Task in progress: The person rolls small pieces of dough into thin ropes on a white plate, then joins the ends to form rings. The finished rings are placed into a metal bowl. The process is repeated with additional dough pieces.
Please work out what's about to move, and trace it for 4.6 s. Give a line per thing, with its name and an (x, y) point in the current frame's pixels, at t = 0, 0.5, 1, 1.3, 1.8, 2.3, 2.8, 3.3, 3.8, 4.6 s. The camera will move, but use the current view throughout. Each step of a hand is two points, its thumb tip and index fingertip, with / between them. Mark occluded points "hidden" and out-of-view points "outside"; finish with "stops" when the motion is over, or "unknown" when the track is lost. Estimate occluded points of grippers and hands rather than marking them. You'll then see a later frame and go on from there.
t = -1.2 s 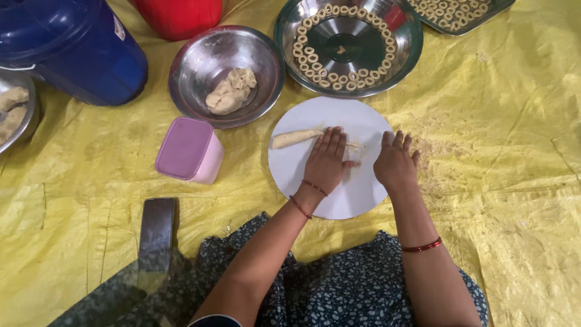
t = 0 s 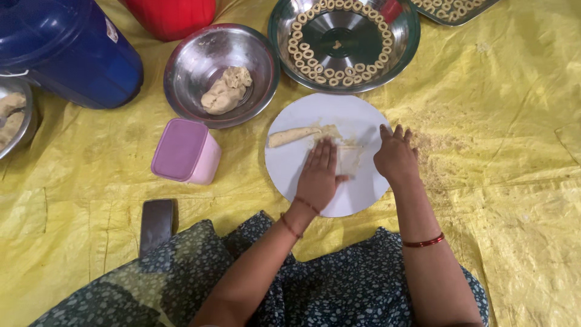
thin dough rope: (340, 145) (341, 144) (339, 141) (342, 146) (340, 148) (339, 155) (338, 154) (336, 158) (338, 151) (337, 157)
left hand: (349, 178)/(332, 143) (347, 176)/(334, 140) (342, 172)/(330, 137) (341, 181)/(328, 145) (340, 189)/(330, 152) (356, 188)/(342, 154) (358, 186)/(341, 150) (356, 204)/(340, 163) (361, 181)/(349, 146) (353, 202)/(338, 163)

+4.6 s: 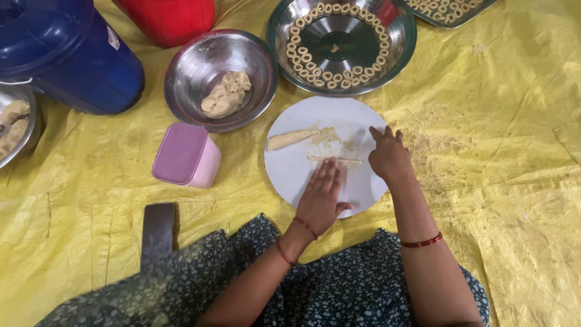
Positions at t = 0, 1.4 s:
left hand: (352, 205)/(336, 166) (333, 190)/(318, 154)

